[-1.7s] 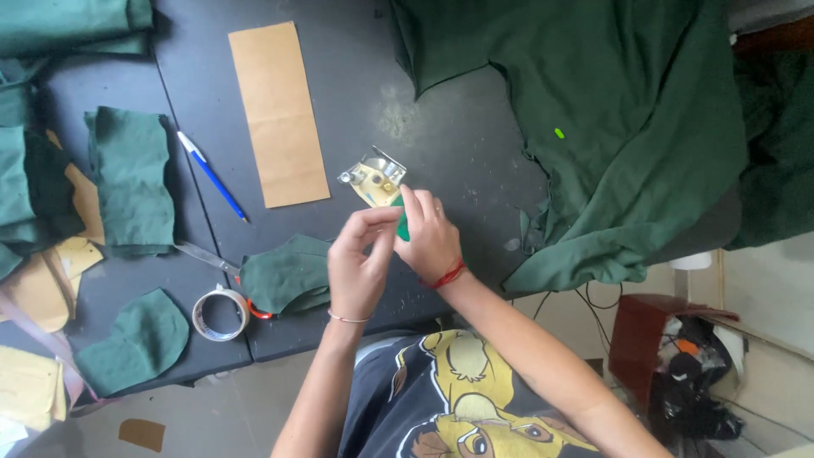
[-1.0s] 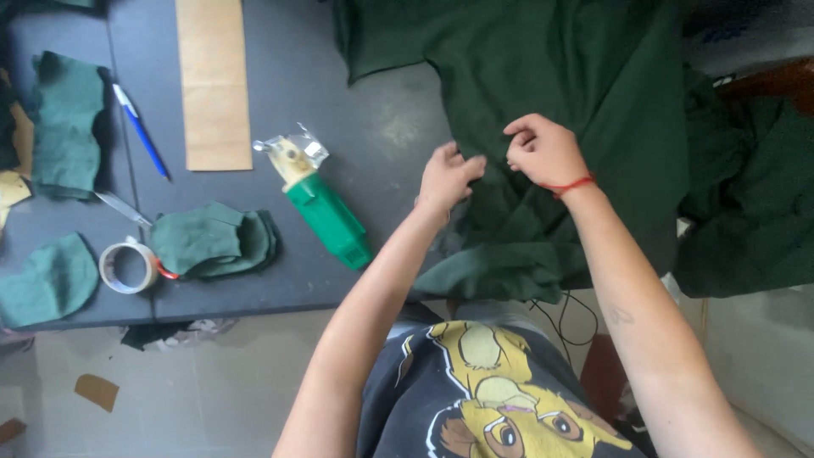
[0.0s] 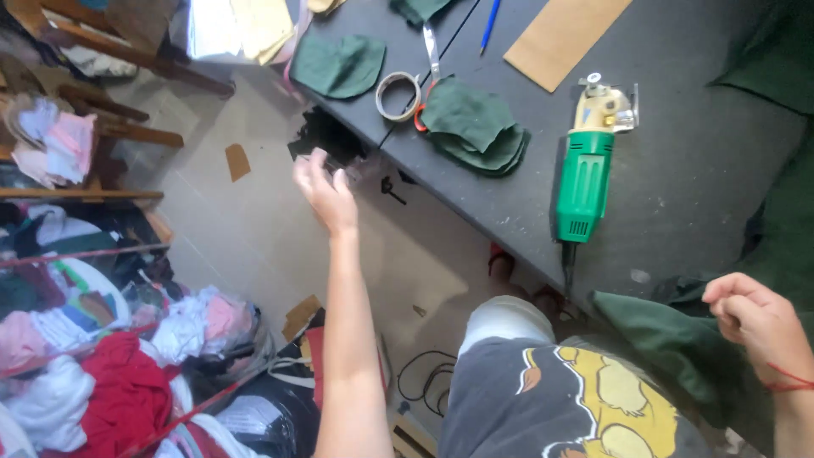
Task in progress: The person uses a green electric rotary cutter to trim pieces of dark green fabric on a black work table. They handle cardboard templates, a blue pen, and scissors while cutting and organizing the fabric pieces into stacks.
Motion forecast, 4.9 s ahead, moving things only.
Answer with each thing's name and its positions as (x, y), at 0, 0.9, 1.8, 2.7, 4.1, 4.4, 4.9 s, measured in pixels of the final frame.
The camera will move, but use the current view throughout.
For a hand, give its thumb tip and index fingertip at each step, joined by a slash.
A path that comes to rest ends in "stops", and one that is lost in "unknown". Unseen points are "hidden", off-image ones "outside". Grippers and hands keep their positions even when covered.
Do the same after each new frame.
large dark green fabric sheet: (763, 216) outside outside outside outside stops
rectangular cardboard template: (568, 28) (568, 28) (568, 28) (568, 28) (568, 28) (568, 28) (805, 110)
left hand: (339, 177)/(328, 160) (640, 333)/(650, 304) (742, 258)/(697, 247) outside (594, 47)/(586, 38) (536, 50)/(512, 21) (732, 141)/(724, 146)
right hand: (720, 311)/(707, 302) (776, 423)/(811, 413) outside outside (636, 309)/(632, 281) (784, 361)/(776, 365) (810, 260)/(781, 239)

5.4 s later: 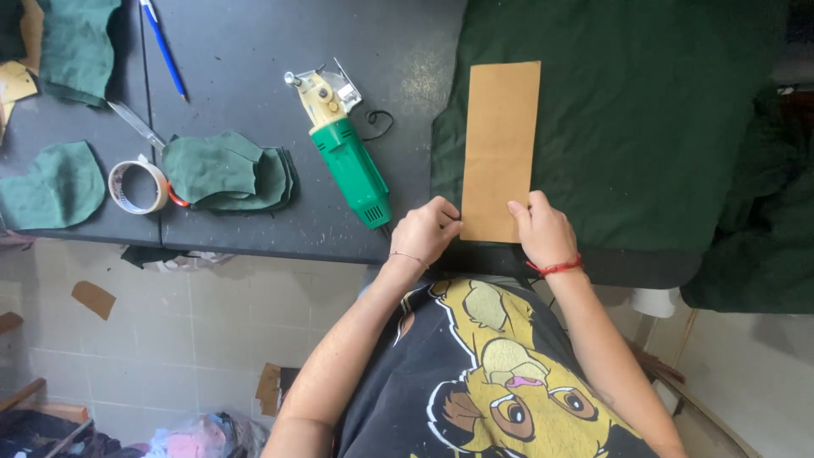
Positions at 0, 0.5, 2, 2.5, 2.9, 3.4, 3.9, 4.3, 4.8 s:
rectangular cardboard template: (500, 151) (492, 159) (480, 152) stops
small bright green chalk: hidden hidden (454, 67) (421, 55) hidden hidden hidden hidden hidden
left hand: (459, 226)/(452, 217) (446, 226)/(442, 217) (492, 154)/(500, 108) (499, 194)/(499, 117) (490, 169)/(496, 108) (493, 190)/(497, 106) (483, 170)/(501, 111) (485, 164)/(500, 110) (500, 259)/(509, 222)
right hand: (509, 204)/(528, 217) (504, 208)/(521, 223) (479, 79)/(478, 71) (416, 68)/(429, 44) (451, 44)/(458, 40) (479, 67)/(473, 66) (526, 80)/(529, 78) (511, 216)/(521, 217) (480, 197)/(472, 188)

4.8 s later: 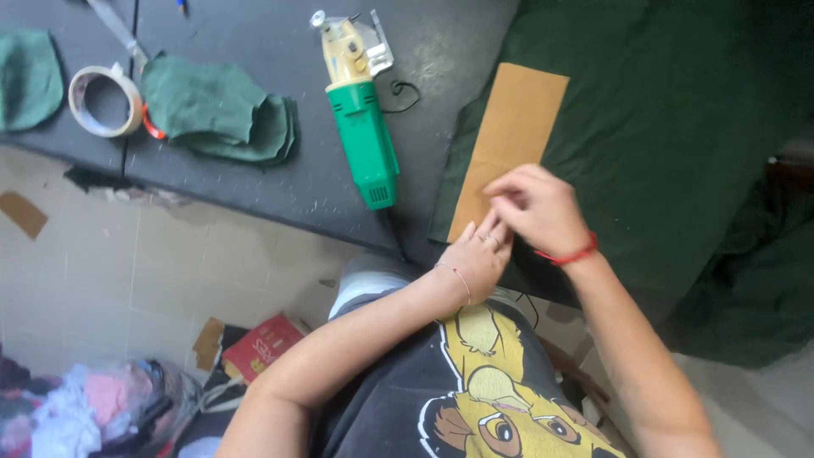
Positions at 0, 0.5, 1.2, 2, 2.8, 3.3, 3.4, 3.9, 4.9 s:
green electric rotary cutter: (357, 114) (357, 114) (357, 114) (354, 113) (450, 319) (455, 282) (458, 265) (483, 166) (506, 347)
rectangular cardboard template: (509, 153) (509, 153) (512, 164) (233, 14) (249, 19) stops
left hand: (494, 268)/(512, 232) (505, 292)/(510, 251) (481, 220)/(470, 174) (208, 72)/(144, 16) (423, 236)/(411, 230) (420, 232)/(410, 229) (418, 232)/(409, 229) (412, 238)/(402, 231) (452, 248)/(469, 248)
right hand: (496, 204)/(490, 193) (453, 210)/(456, 196) (554, 119)/(563, 110) (340, 160)/(374, 110) (407, 328)/(447, 321) (417, 282)/(447, 284) (420, 265)/(450, 266) (438, 171)/(464, 176) (480, 359)/(495, 354)

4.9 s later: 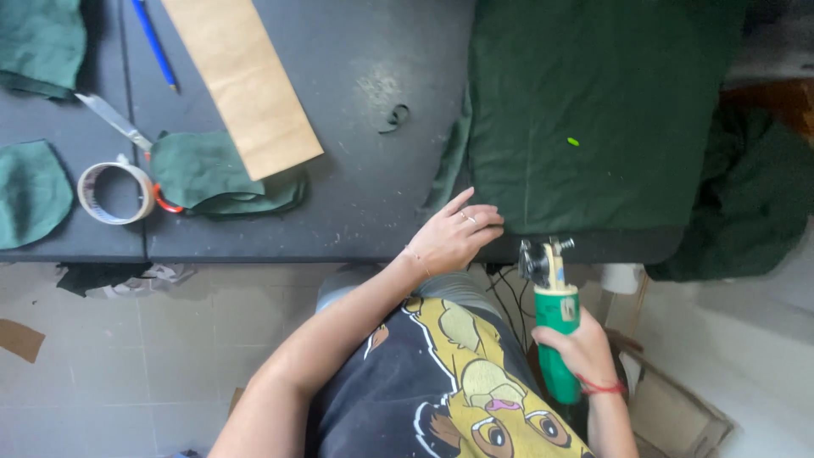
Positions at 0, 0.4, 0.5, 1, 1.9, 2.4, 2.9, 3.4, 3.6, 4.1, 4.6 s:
green electric rotary cutter: (556, 313) (556, 298) (556, 293) (559, 240) (576, 90) (622, 60) (577, 39) (575, 94) (638, 179) (668, 222) (681, 214)
rectangular green fabric piece: hidden hidden hidden hidden (509, 148) (509, 148) (509, 148) (509, 148) (509, 148) (516, 152) outside
thin green fabric scrap strip: (449, 159) (449, 159) (449, 159) (449, 159) (449, 159) (449, 159) (449, 159) (362, 133) (351, 151) stops
left hand: (483, 235)/(498, 231) (488, 239)/(508, 232) (488, 239)/(506, 232) (487, 239)/(503, 234) (493, 220)/(499, 213) (478, 218)/(480, 225) (478, 223)/(479, 226) (411, 175)/(404, 165) (467, 120)/(453, 110) (531, 110)/(520, 115) (591, 44)/outside
right hand: (537, 331)/(548, 323) (524, 314)/(543, 299) (527, 309)/(546, 296) (526, 257)/(544, 245) (529, 125)/(545, 115) (631, 97)/(613, 68) (589, 77)/(576, 50) (555, 137)/(569, 91) (596, 207)/(617, 184) (614, 242)/(636, 222) (629, 230)/(647, 209)

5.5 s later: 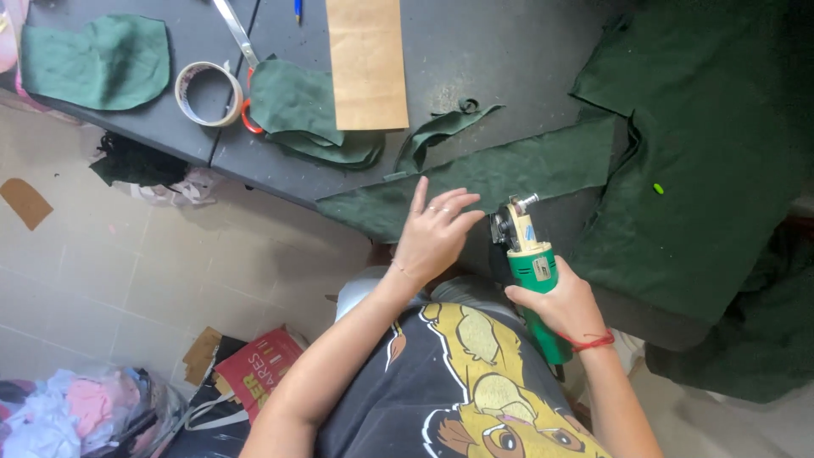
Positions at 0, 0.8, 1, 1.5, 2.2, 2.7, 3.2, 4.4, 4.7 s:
green electric rotary cutter: (534, 275) (523, 216) (518, 197) (653, 272) (678, 283) (648, 265) (648, 265) (646, 252) (547, 210)
rectangular green fabric piece: (477, 182) (477, 182) (477, 182) (490, 182) (521, 194) (536, 203) (404, 144) outside outside
small curled green fabric scrap: (468, 106) (468, 106) (468, 106) (468, 106) (468, 106) (468, 106) (468, 106) (441, 142) (344, 144)
left hand: (463, 222)/(477, 216) (461, 223)/(474, 218) (463, 222)/(474, 218) (483, 179)/(493, 177) (531, 200)/(533, 196) (550, 214)/(563, 198) (247, 59)/(239, 55) (394, 182)/(417, 168) (314, 177)/(322, 163)
right hand: (505, 294)/(533, 273) (491, 238)/(518, 219) (491, 222)/(517, 198) (612, 281)/(669, 278) (632, 283)/(706, 261) (502, 246)/(503, 212) (471, 159)/(482, 138) (615, 259)/(655, 249) (525, 220)/(566, 193)

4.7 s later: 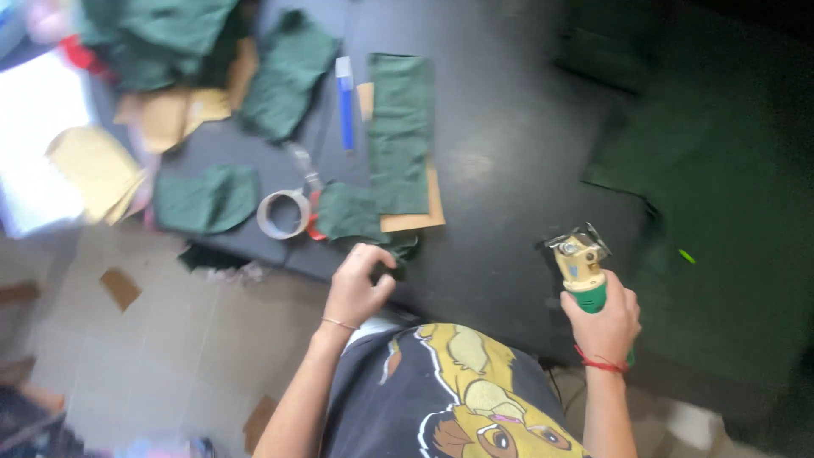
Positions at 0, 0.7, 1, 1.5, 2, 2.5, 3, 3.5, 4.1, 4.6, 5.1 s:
green electric rotary cutter: (588, 290) (560, 264) stops
rectangular cardboard template: (410, 172) (410, 172) (410, 172) (410, 172) (405, 167) (371, 146) (259, 209) (339, 144) (495, 226) (500, 175) (608, 220)
rectangular green fabric piece: (399, 134) (399, 134) (399, 134) (399, 134) (425, 144) (416, 136) (296, 206) (227, 200) (240, 214) stops
left hand: (382, 278)/(389, 268) (94, 158)/(90, 140) (209, 38)/outside (225, 37)/outside (222, 63)/(198, 8) (245, 170)/(272, 160) (153, 148)/(154, 145) (89, 180)/(77, 175) (196, 160)/(203, 158) (324, 14)/outside outside
right hand: (568, 298)/(604, 274) (339, 163)/(342, 134) (212, 155)/(220, 129) (339, 167)/(367, 152) (396, 187)/(431, 196) (370, 149)/(390, 128) (256, 180)/(264, 177) (360, 150)/(367, 143) (501, 264)/(511, 263) (519, 224)/(530, 209) (644, 247)/(658, 222)

